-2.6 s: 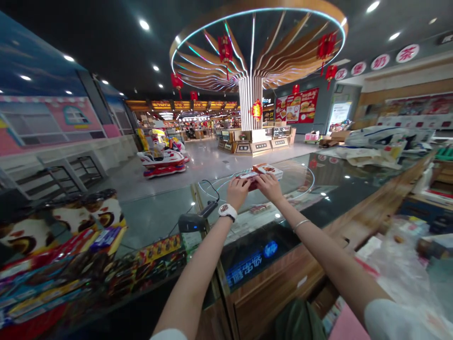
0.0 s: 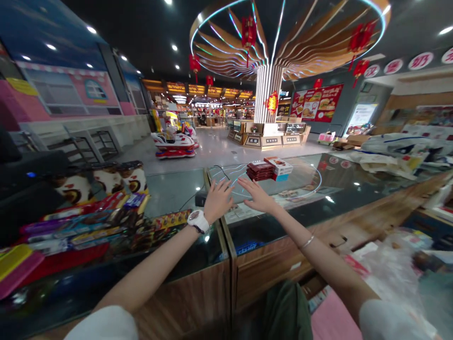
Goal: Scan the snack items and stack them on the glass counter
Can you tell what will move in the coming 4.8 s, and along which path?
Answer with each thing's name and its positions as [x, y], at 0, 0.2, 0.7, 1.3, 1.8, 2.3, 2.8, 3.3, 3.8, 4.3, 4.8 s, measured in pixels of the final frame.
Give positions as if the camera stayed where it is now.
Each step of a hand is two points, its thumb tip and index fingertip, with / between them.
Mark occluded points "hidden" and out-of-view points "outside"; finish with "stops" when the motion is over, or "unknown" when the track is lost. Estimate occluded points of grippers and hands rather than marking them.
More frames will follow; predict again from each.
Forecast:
blue snack bar: hidden hidden hidden [102, 225] [105, 224] [141, 204] [182, 184] [188, 184] [190, 187] [190, 187] [190, 183]
left hand: [231, 197]/[237, 188] [214, 207]/[220, 196] [144, 233]/[148, 217] [91, 252]/[85, 230] [89, 253]/[86, 235] [138, 224]/[121, 204] [188, 196]/[172, 178] [186, 196]/[177, 182] [178, 198]/[177, 181] [177, 199]/[176, 182] [173, 193]/[174, 183]
right hand: [245, 199]/[235, 180] [229, 211]/[220, 189] [169, 237]/[158, 211] [115, 244]/[116, 220] [117, 236]/[121, 227] [147, 211]/[149, 200] [186, 194]/[186, 185] [192, 195]/[190, 184] [203, 193]/[191, 181] [203, 192]/[198, 174] [207, 186]/[202, 173]

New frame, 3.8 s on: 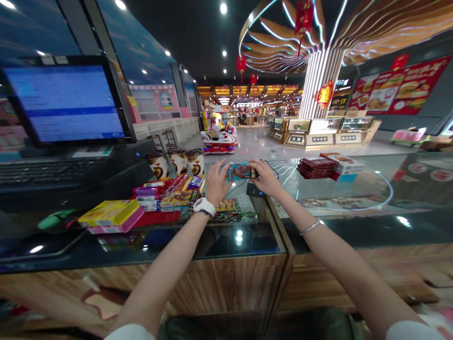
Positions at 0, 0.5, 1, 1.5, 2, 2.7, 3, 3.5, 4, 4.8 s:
left hand: [231, 180]/[231, 164] [230, 181]/[230, 165] [229, 174]/[229, 165] [226, 175]/[231, 169] [228, 176]/[231, 170] [243, 180]/[243, 171] [243, 179]/[242, 172] [232, 170]/[227, 169] [234, 172]/[225, 162] [230, 178]/[231, 174]
right hand: [254, 179]/[244, 165] [254, 177]/[251, 160] [259, 172]/[255, 159] [258, 173]/[253, 170] [259, 173]/[255, 170] [255, 176]/[250, 172] [255, 175]/[249, 168] [253, 179]/[244, 166] [254, 173]/[247, 166] [270, 174]/[261, 164]

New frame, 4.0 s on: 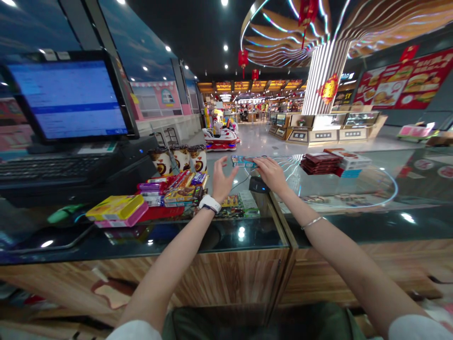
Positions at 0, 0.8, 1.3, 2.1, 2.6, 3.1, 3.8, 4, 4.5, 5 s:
blue snack bar: [246, 162] [242, 168] [240, 168] [238, 167] [235, 167] [233, 169] [233, 169] [235, 169] [236, 167] [244, 165]
black handheld barcode scanner: [259, 185] [259, 185] [261, 185] [271, 160] [261, 171] [256, 176] [253, 177] [252, 181] [250, 190] [246, 186]
left hand: [236, 167]/[228, 158] [232, 173]/[234, 169] [229, 172]/[230, 169] [226, 171]/[228, 168] [225, 173]/[226, 169] [224, 174]/[226, 171] [224, 173]/[226, 170] [224, 172]/[226, 169] [225, 172]/[226, 169] [231, 169]/[233, 166]
right hand: [257, 169]/[250, 162] [272, 170]/[263, 159] [271, 189]/[259, 181] [272, 173]/[271, 166] [261, 182]/[265, 177] [257, 187]/[263, 182] [261, 188]/[257, 180] [264, 191]/[255, 181] [263, 195]/[250, 186] [264, 174]/[254, 166]

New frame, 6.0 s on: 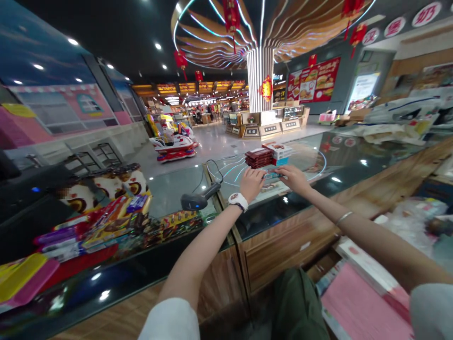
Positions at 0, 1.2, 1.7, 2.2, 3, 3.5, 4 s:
blue snack bar: [269, 171] [265, 169] [259, 168] [258, 167] [261, 171] stops
left hand: [265, 179]/[267, 175] [268, 183]/[266, 177] [263, 179]/[259, 173] [262, 177]/[258, 171] [261, 176]/[255, 167] [254, 182]/[249, 170] [205, 212]/[201, 196]
right hand: [280, 176]/[274, 173] [273, 181]/[271, 172] [265, 177]/[264, 168] [262, 176]/[263, 167] [262, 175]/[263, 165] [257, 186]/[255, 169] [223, 211]/[217, 187]

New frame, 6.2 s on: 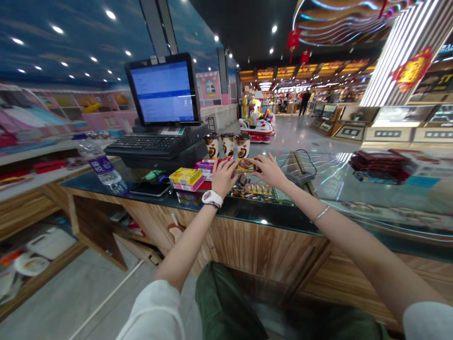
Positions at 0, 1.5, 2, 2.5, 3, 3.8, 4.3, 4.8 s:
black handheld barcode scanner: [296, 179] [296, 179] [296, 179] [296, 179] [288, 179] [322, 156] [310, 163] [303, 168]
yellow snack bar: [245, 165] [296, 158] [296, 159] [287, 155] [284, 155] [281, 154] [278, 154] [275, 157]
left hand: [237, 173]/[238, 163] [284, 163]/[286, 156] [282, 163]/[286, 158] [274, 159]/[275, 156] [271, 159]/[271, 156] [269, 158]/[269, 155] [265, 158]/[267, 156] [264, 160]/[266, 158]
right hand: [252, 173]/[246, 161] [303, 164]/[297, 159] [305, 162]/[300, 158] [310, 165]/[303, 161] [300, 184]/[288, 173] [319, 167]/[315, 156] [310, 173]/[307, 167] [303, 179]/[299, 172]

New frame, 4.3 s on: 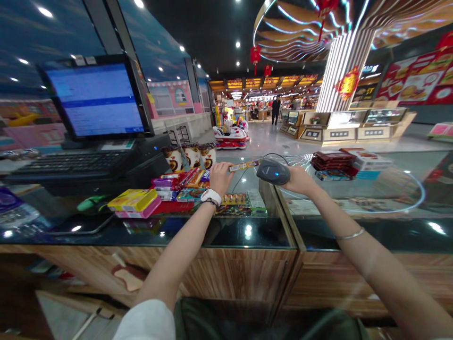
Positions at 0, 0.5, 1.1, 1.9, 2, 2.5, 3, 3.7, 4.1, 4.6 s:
black handheld barcode scanner: [273, 173] [266, 180] [266, 179] [261, 177] [260, 179] [255, 183] [254, 183] [260, 180] stops
yellow snack bar: [243, 165] [241, 168] [241, 168] [241, 168] [241, 167] [241, 166] [242, 166] [265, 168] [305, 167] [338, 162]
left hand: [233, 170]/[234, 168] [232, 172]/[233, 170] [232, 172]/[233, 170] [232, 171]/[233, 169] [232, 171]/[233, 169] [232, 170]/[234, 168] [233, 170]/[234, 167] [258, 170]/[260, 168] [293, 173]/[297, 168] [327, 184]/[330, 168]
right hand: [277, 182]/[274, 175] [271, 189]/[267, 181] [271, 187]/[269, 181] [270, 189]/[263, 179] [270, 189]/[261, 178] [266, 191]/[257, 180] [267, 194]/[257, 176] [280, 174]/[272, 166] [318, 173]/[310, 168] [347, 171]/[340, 167]

